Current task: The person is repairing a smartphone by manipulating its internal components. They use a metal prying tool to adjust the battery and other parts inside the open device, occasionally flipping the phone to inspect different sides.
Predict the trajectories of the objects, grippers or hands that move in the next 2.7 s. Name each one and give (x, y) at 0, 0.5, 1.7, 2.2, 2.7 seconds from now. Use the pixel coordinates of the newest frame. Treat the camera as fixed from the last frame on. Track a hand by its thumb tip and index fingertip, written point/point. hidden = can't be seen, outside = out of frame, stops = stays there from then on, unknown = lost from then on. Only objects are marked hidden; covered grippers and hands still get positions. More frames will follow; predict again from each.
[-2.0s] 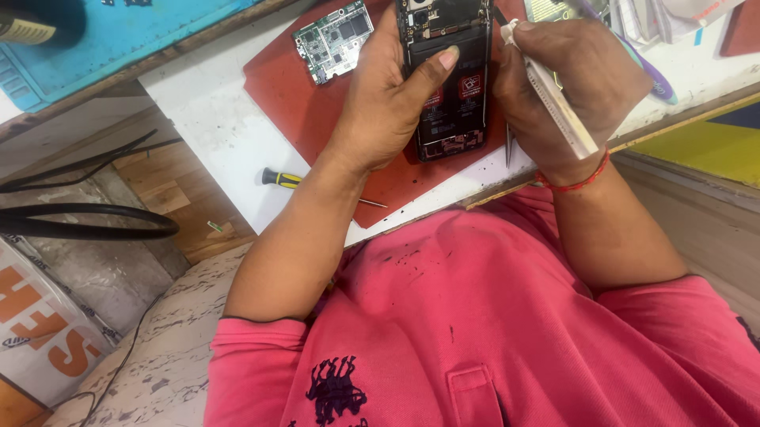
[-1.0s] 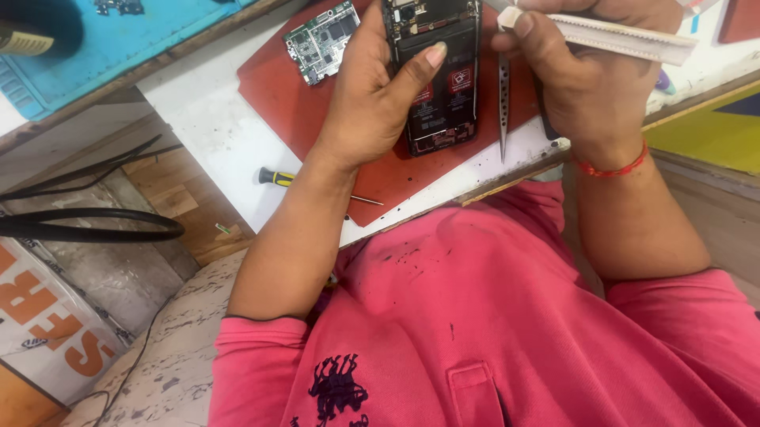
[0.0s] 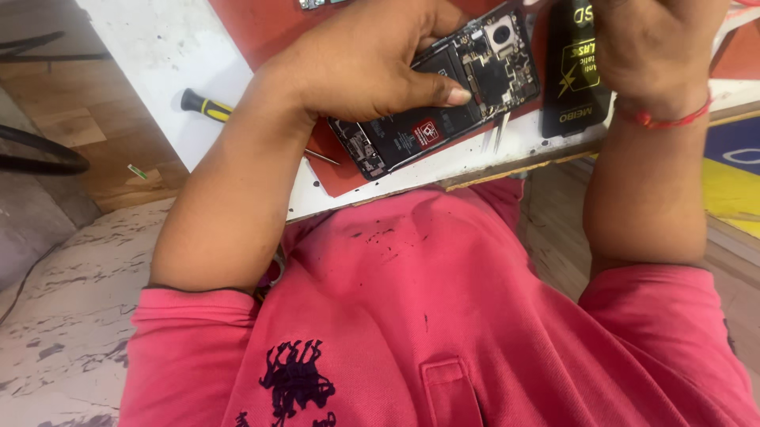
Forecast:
white utility knife: (619, 9) (566, 1) hidden (618, 119) (592, 128)
left hand: (469, 98)/(478, 76) (454, 99)/(455, 66) (449, 81)/(443, 34) unknown
right hand: outside outside/(623, 2) unknown

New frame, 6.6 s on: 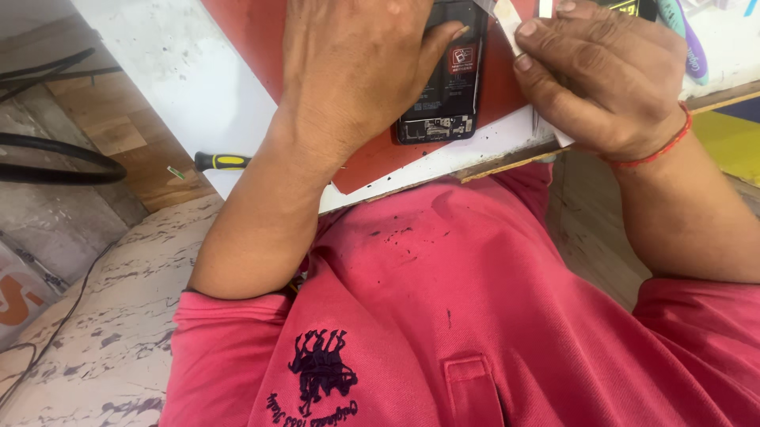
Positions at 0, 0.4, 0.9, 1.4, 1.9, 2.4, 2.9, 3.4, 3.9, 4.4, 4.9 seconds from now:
opened black smartphone: (446, 50) (446, 45) (444, 47) (471, 67) (498, 87) (486, 34) (499, 29) (502, 37) (497, 38) (495, 36) (491, 32)
white utility knife: (513, 26) (511, 23) (644, 46) (678, 31) (721, 63) (665, 101) outside outside (730, 30) (709, 69) (669, 84)
right hand: (522, 51)/(525, 65) (522, 43)/(529, 61) (591, 20)/(624, 16) outside (611, 18)/(653, 14) (563, 69)/(615, 65) outside outside outside outside outside

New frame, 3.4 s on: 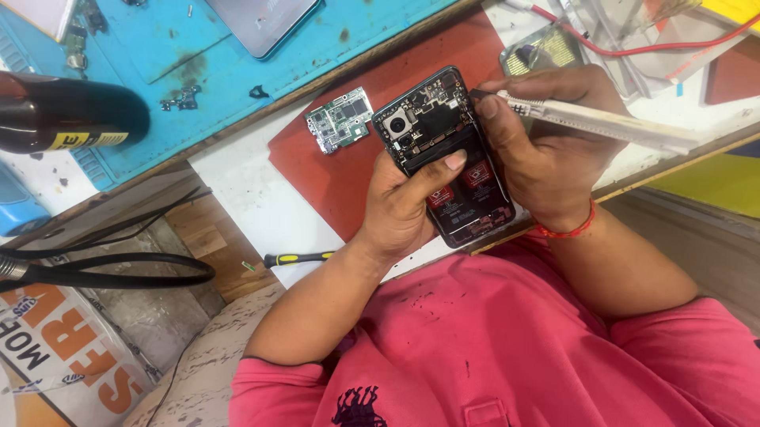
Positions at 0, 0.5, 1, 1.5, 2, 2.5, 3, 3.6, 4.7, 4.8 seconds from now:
opened black smartphone: (444, 157) (443, 156) (440, 156) (438, 153) (432, 155) (429, 153) (436, 173) stops
white utility knife: (594, 121) (585, 140) (580, 164) (553, 178) (579, 118) (601, 130) (575, 159) (523, 231) (511, 206) (491, 220)
left hand: (455, 159)/(466, 136) (455, 159)/(465, 138) (450, 159)/(462, 136) (450, 159)/(460, 150) (448, 155)/(464, 139) (437, 157)/(466, 127) (382, 128)/(454, 127) (366, 133)/(446, 128) (373, 134)/(451, 121) (371, 128)/(451, 127)
right hand: (490, 99)/(528, 84) (484, 110)/(526, 97) (482, 113)/(521, 110) (472, 116)/(498, 120) (483, 111)/(515, 104) (497, 118)/(535, 102) (485, 154)/(504, 133) (464, 184)/(441, 159) (452, 191)/(431, 170) (452, 191)/(425, 171)

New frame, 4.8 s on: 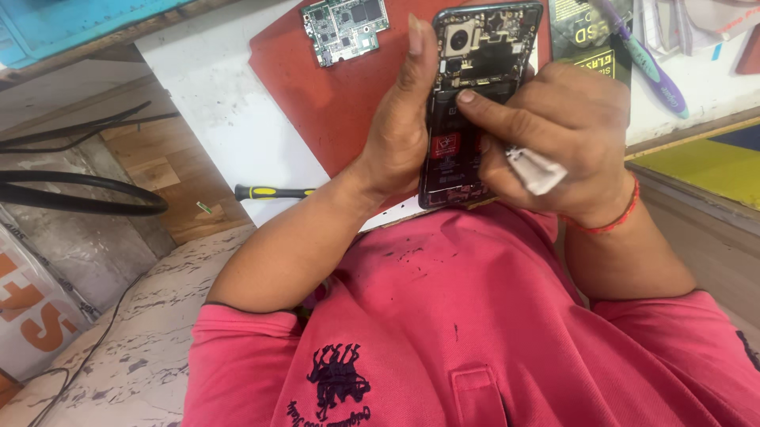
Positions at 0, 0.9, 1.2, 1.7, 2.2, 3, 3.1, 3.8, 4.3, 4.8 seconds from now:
opened black smartphone: (475, 109) (481, 108) (482, 111) (490, 127) (495, 131) (484, 125) (482, 124) (484, 128) (483, 124) (490, 157)
white utility knife: (534, 170) (645, 131) (635, 150) (617, 170) (628, 159) (586, 170) (566, 178) (584, 180) (626, 155) (562, 42)
left hand: (405, 33)/(500, 50) (459, 90)/(491, 21) (466, 109)/(488, 5) (479, 132)/(490, 2) (482, 138)/(493, 5) (430, 38)/(517, 78) (428, 35)/(516, 77) (438, 39)/(523, 74) (406, 23)/(528, 62) (430, 29)/(540, 85)
right hand: (488, 131)/(466, 99) (552, 115)/(574, 81) (542, 114)/(568, 100) (526, 141)/(554, 138) (527, 141)/(557, 129) (508, 133)/(521, 130) (507, 138)/(518, 136) (514, 151)/(529, 138) (533, 127)/(573, 106) (576, 35)/(561, 48)

